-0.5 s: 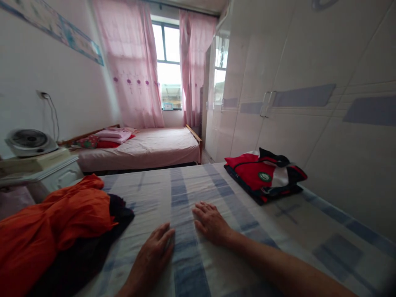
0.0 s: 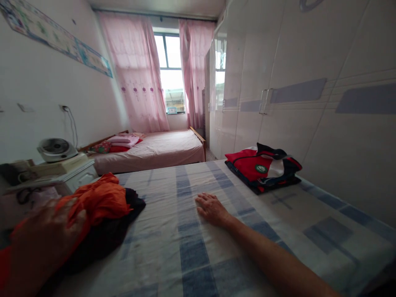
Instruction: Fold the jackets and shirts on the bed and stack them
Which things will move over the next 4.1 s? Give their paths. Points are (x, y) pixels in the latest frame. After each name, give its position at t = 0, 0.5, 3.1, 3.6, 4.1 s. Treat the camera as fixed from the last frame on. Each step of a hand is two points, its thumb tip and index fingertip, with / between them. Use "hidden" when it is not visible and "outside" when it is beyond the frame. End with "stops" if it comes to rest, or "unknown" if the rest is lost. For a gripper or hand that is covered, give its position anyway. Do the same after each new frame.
orange shirt with green print: (90, 206) (90, 206) (90, 206) (119, 206) (184, 224)
right hand: (199, 209)/(195, 201) (217, 182)/(215, 178) unknown

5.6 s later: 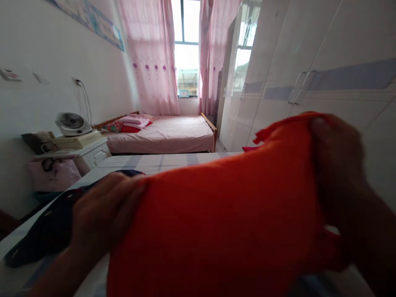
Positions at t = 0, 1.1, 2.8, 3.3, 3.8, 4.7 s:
orange shirt with green print: (229, 219) (206, 199) (218, 219) (205, 145) (210, 188) (216, 202)
left hand: (143, 175)/(145, 173) (145, 247)/(156, 227) (152, 196)/(156, 195) unknown
right hand: (292, 122)/(282, 115) (265, 190)/(256, 187) (234, 168)/(233, 171) (255, 114)/(252, 113) (260, 193)/(258, 191) (270, 194)/(266, 181)

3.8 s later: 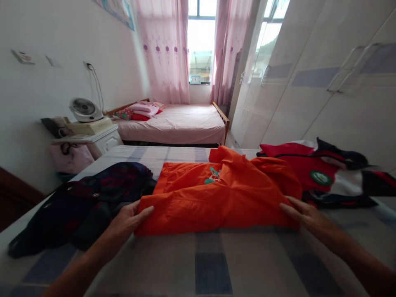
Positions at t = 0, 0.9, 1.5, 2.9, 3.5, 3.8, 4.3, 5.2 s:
orange shirt with green print: (220, 194) (226, 213) (227, 203) (231, 205) (231, 205) (231, 205) (230, 214) (230, 212)
left hand: (155, 206)/(159, 201) (164, 194)/(168, 186) (168, 179)/(163, 185) (195, 204)/(201, 189) (196, 201)/(200, 190) (178, 203)/(178, 196) (168, 210)/(164, 211) (171, 244)/(179, 221)
right hand: (282, 207)/(277, 200) (302, 217)/(297, 198) (230, 227)/(222, 216) (229, 226)/(224, 216) (230, 226)/(221, 219) (256, 209)/(247, 203) (261, 197)/(253, 193) (292, 238)/(286, 241)

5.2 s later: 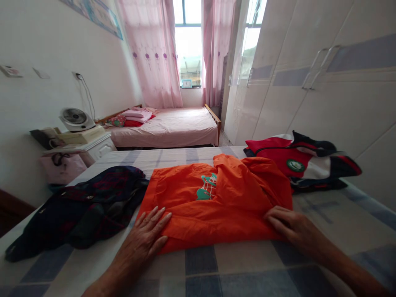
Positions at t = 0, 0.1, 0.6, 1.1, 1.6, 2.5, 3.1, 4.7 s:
orange shirt with green print: (217, 202) (217, 202) (217, 203) (216, 203) (215, 205) (217, 204) (215, 204) (203, 207)
left hand: (164, 237)/(171, 215) (164, 235)/(171, 215) (159, 229)/(167, 215) (179, 223)/(173, 194) (170, 205)/(170, 197) (211, 194)/(210, 190) (203, 193)/(206, 183) (208, 212)/(207, 213)
right hand: (268, 218)/(265, 223) (266, 199)/(260, 198) (236, 157)/(232, 161) (212, 235)/(208, 235) (264, 217)/(257, 213) (244, 204)/(242, 197) (246, 213)/(241, 208) unknown

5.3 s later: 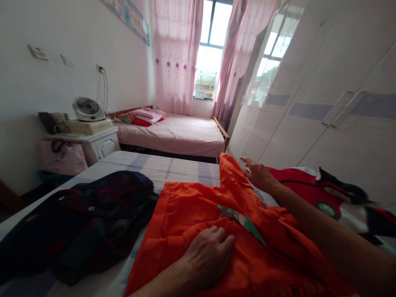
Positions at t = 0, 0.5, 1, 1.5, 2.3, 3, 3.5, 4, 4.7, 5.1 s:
orange shirt with green print: (229, 239) (235, 244) (234, 246) (226, 235) (244, 251) (243, 253) (245, 255) (265, 267) (264, 268) (248, 259)
left hand: (228, 251)/(231, 247) (229, 250)/(233, 243) (209, 225)/(215, 217) (178, 190)/(179, 186) (166, 240)/(175, 239) (191, 232)/(194, 216) (193, 231)/(200, 227) (240, 228)/(267, 221) (247, 255)/(246, 258) (210, 274)/(207, 267)
right hand: (244, 169)/(240, 160) (294, 202)/(294, 207) (267, 199)/(264, 201) (243, 181)/(243, 179) (285, 232)/(273, 221) (304, 222)/(292, 212) (261, 200)/(265, 208) (291, 285)/outside (280, 233)/(265, 225) (275, 209)/(269, 209)

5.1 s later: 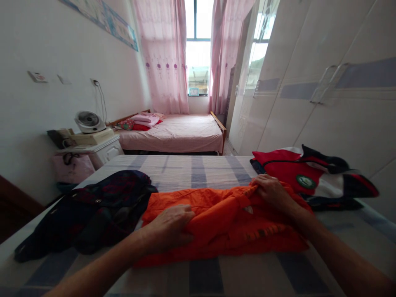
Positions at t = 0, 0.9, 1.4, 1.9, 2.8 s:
orange shirt with green print: (223, 223) (222, 218) (222, 218) (224, 218) (171, 227)
left hand: (192, 236)/(190, 232) (173, 208)/(177, 195) (180, 214)/(183, 197) (206, 227)/(207, 207) unknown
right hand: (257, 186)/(253, 187) (234, 199)/(228, 185) (283, 203)/(288, 193) (289, 213)/(293, 216) (181, 194)/(178, 189)

